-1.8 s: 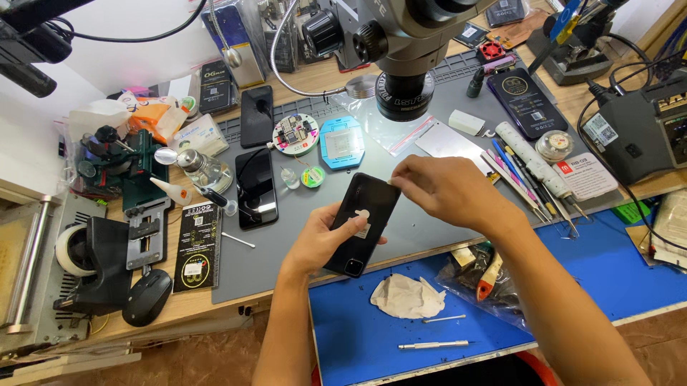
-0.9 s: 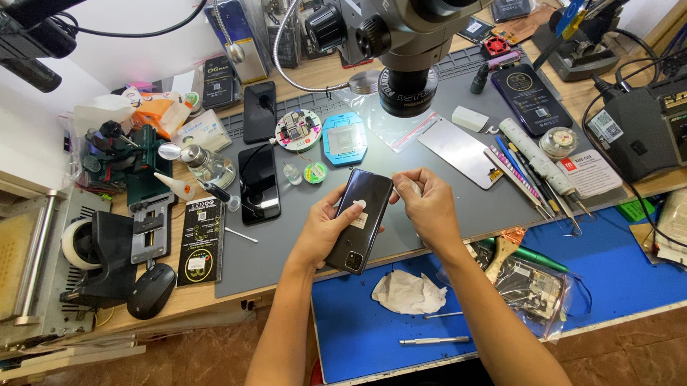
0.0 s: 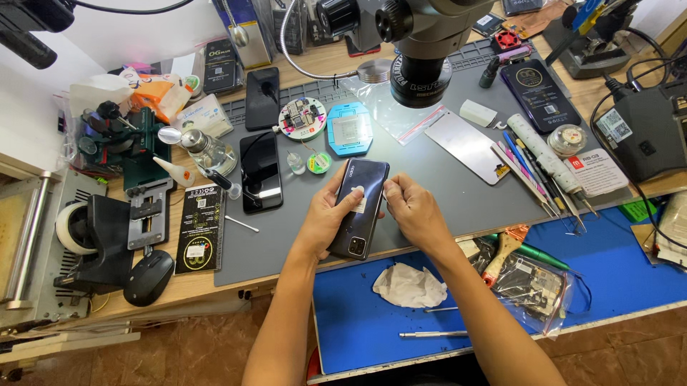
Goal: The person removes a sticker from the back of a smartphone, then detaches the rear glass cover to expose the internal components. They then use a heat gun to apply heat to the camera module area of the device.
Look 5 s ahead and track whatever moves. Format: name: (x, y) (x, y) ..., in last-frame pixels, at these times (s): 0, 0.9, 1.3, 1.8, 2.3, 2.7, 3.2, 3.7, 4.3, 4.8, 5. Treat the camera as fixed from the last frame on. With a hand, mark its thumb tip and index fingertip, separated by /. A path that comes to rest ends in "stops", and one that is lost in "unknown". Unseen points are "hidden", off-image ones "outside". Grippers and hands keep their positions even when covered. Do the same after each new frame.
black smartphone body: (359, 209) (355, 206) (354, 203) (342, 191) (341, 186) (340, 188) (338, 189) (343, 180) (361, 201) (360, 195) (359, 194)
dark glossy phone back cover: (359, 209) (355, 206) (354, 203) (342, 191) (341, 186) (340, 188) (338, 189) (343, 180) (361, 201) (360, 195) (359, 194)
flat white oval pry tool: hidden (376, 239) (380, 249) (394, 212) (397, 194) (394, 196) (383, 218) (400, 221) (429, 192) stops
left hand: (367, 190)/(357, 156) (355, 184)/(343, 161) (353, 181)/(339, 159) (332, 178)/(320, 173) (343, 171)/(356, 164) (343, 173)/(353, 167) (342, 177)/(359, 170) (336, 176)/(345, 155) (342, 192)/(345, 178) stops
right hand: (390, 184)/(387, 202) (374, 231)/(378, 243) (376, 240)/(381, 250) (395, 207)/(394, 224) (399, 190)/(397, 210) (399, 193)/(394, 212) (385, 216)/(385, 234) (393, 213)/(392, 232) (417, 189)/(420, 210) (417, 176)/(407, 191) (415, 177)/(406, 190)

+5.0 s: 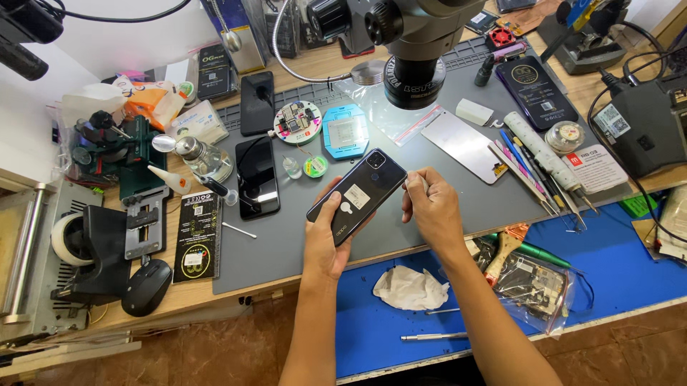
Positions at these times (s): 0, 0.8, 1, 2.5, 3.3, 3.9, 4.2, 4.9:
black smartphone body: (356, 196) (347, 185) (342, 185) (342, 215) (345, 217) (345, 218) (346, 216) (349, 210)
dark glossy phone back cover: (356, 196) (347, 185) (342, 185) (344, 214) (349, 216) (349, 217) (351, 216) (355, 211)
left hand: (338, 194)/(339, 179) (304, 195)/(330, 178) (319, 210)/(330, 173) (314, 207)/(341, 199) (317, 214)/(341, 195) (319, 215)/(345, 192) (321, 216)/(345, 192) (339, 212)/(349, 177)
right hand: (412, 177)/(404, 191) (400, 190)/(408, 164) (354, 234)/(371, 199) (339, 201)/(355, 175) (338, 202)/(356, 183) (334, 190)/(359, 175) (336, 188)/(357, 177) (346, 180)/(361, 159)

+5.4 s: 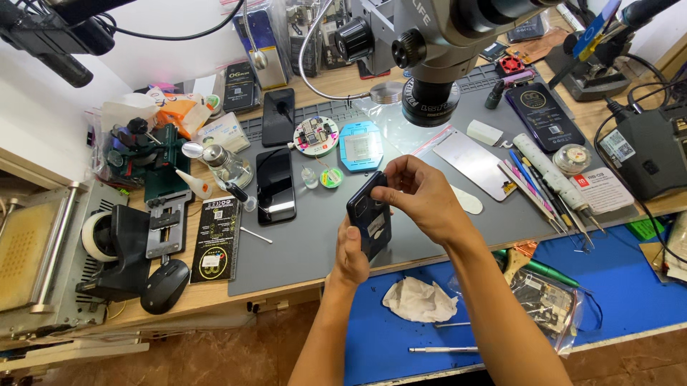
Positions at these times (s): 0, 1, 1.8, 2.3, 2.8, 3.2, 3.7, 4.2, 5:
left hand: (360, 226)/(375, 190) (346, 216)/(377, 196) (342, 213)/(374, 194) (342, 214)/(374, 198) (349, 224)/(374, 202) (352, 223)/(375, 195) (347, 220)/(381, 205) (350, 217)/(385, 205) (354, 221)/(377, 195)
right hand: (371, 192)/(383, 179) (366, 197)/(381, 173) (368, 193)/(375, 192) (363, 188)/(369, 191) (360, 198)/(373, 188) (360, 192)/(368, 186) (359, 199)/(368, 192) (363, 197)/(374, 199) (345, 201)/(355, 196)

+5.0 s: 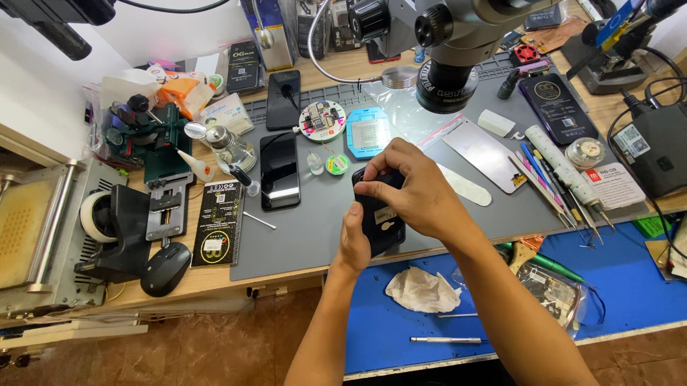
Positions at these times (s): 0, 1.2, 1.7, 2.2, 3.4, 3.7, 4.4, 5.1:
black smartphone body: (375, 212) (374, 206) (376, 209) (386, 228) (363, 216) (363, 215) (364, 215) (349, 217)
dark glossy phone back cover: (382, 213) (383, 210) (378, 210) (386, 227) (363, 198) (360, 198) (364, 198) (358, 197)
left hand: (362, 207)/(386, 182) (351, 201)/(388, 188) (353, 197)/(387, 186) (341, 187)/(389, 196) (371, 198)/(351, 184) (373, 198)/(352, 183) (367, 198)/(351, 184) (378, 199)/(363, 174)
right hand: (356, 186)/(366, 181) (362, 200)/(378, 195) (392, 176)/(382, 175) (421, 199)/(414, 191) (387, 206)/(389, 187) (393, 208)/(390, 193) (404, 202)/(394, 182) (362, 218)/(355, 181)

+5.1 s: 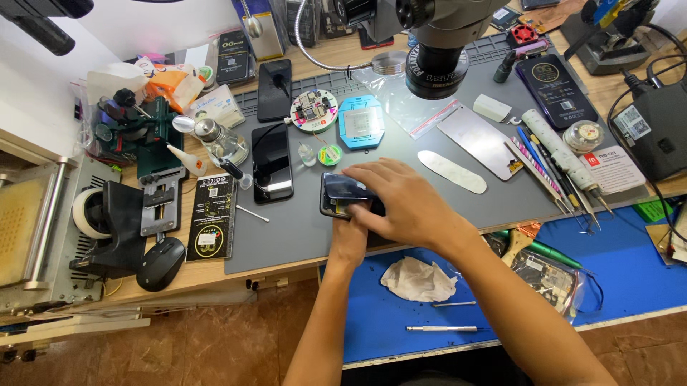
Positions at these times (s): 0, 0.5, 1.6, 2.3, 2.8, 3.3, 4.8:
black smartphone body: (341, 209) (325, 207) (374, 208) (373, 216) (389, 232) stops
dark glossy phone back cover: (348, 189) hidden (440, 166) (407, 181) (403, 198) (396, 202) (383, 206)
left hand: (370, 191)/(355, 166) (366, 196)/(364, 168) (332, 199)/(331, 192) (324, 217)/(311, 205) (363, 213)/(360, 189) (377, 224)/(374, 197) (341, 220)/(338, 200)
right hand: (352, 211)/(345, 173) (339, 197)/(327, 178) (478, 175)/(484, 157) (452, 177)/(451, 161) (441, 194)/(455, 166) (399, 195)/(401, 193) (464, 217)/(445, 216)

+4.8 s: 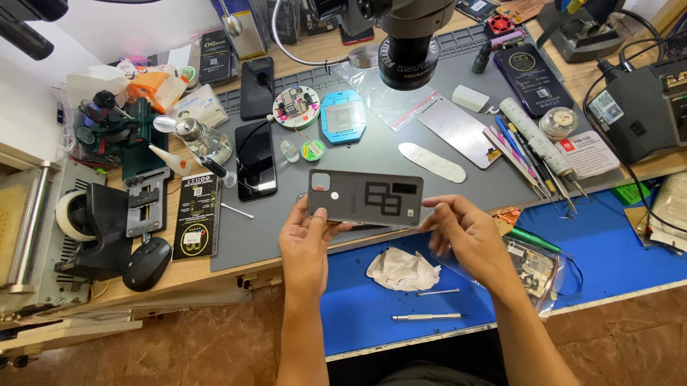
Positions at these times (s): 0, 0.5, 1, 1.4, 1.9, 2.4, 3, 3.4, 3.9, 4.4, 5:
black smartphone body: (354, 226) (354, 226) (352, 203) (353, 203) (365, 187) (356, 162) (351, 176) (351, 188) (354, 171) (369, 198) (350, 203)
dark glossy phone back cover: (365, 198) (422, 139) stops
left hand: (321, 212)/(318, 193) (330, 205)/(318, 176) (347, 236)/(335, 181) (343, 209)/(338, 197) (358, 188)/(350, 174) (356, 175)/(349, 155) (346, 176)/(348, 163) (356, 180)/(351, 162) (350, 182)/(344, 167) (314, 199)/(302, 179) (317, 204)/(318, 185)
right hand: (439, 204)/(422, 204) (466, 148)/(475, 136) (466, 157)/(473, 137) (467, 156)/(470, 141) (470, 155)/(465, 147) (393, 173)/(384, 170) (387, 187)/(383, 182) (389, 190)/(383, 184) (363, 209)/(378, 158) (379, 229)/(377, 176) (374, 232)/(367, 185)

